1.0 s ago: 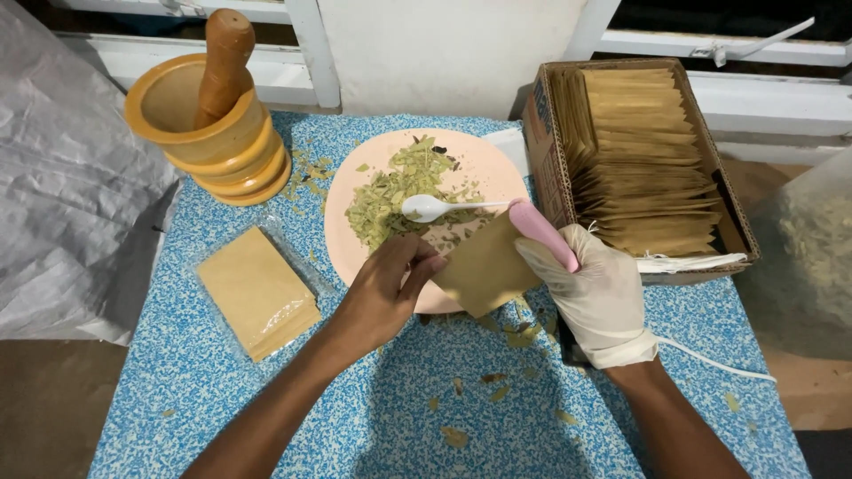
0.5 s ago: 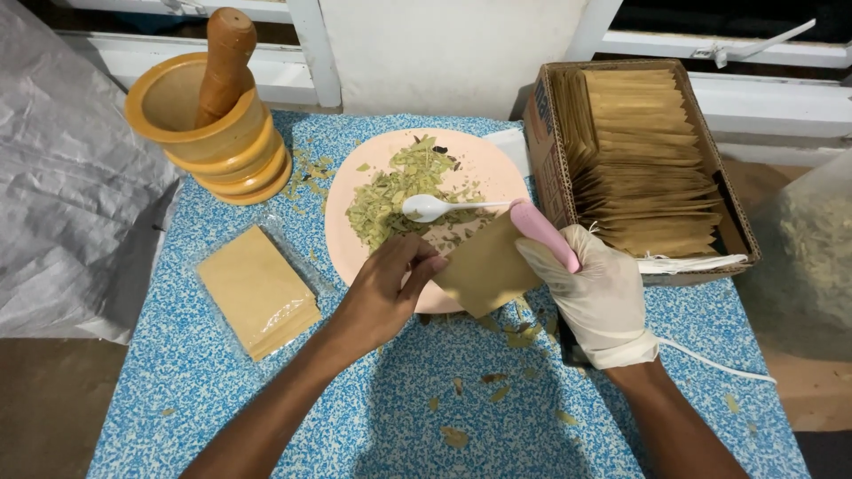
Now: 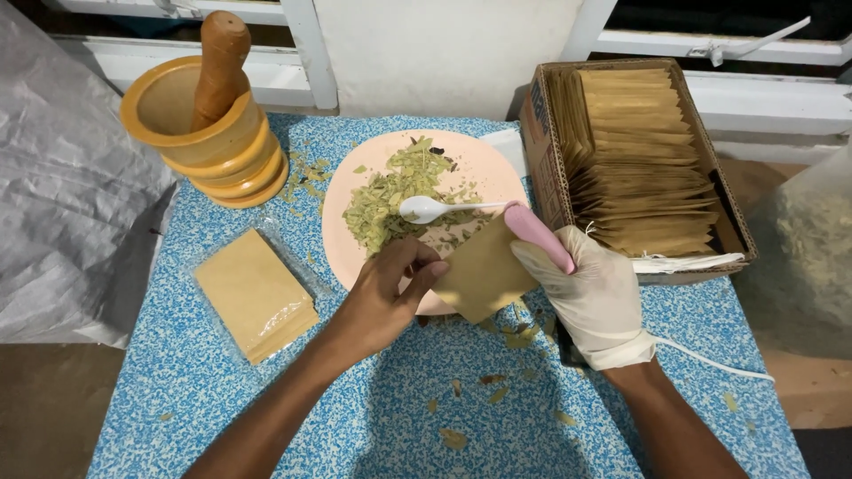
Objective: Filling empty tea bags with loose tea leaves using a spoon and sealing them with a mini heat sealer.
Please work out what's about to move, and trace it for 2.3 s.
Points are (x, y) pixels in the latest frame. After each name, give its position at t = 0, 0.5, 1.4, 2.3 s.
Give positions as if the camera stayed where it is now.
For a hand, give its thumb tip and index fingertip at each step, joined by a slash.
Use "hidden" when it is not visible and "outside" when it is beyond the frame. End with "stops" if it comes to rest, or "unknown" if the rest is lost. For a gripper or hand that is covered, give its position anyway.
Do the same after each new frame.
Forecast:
brown paper tea bag: (485, 270) (485, 270) (469, 294) (458, 319)
pink mini heat sealer: (539, 238) (541, 239) (511, 260) (492, 274)
left hand: (438, 266)/(435, 274) (440, 266)/(431, 276) (450, 279)/(447, 285) (454, 282)/(451, 288)
right hand: (509, 266)/(533, 276) (508, 271)/(532, 281) (490, 282)/(522, 293) (478, 294)/(516, 304)

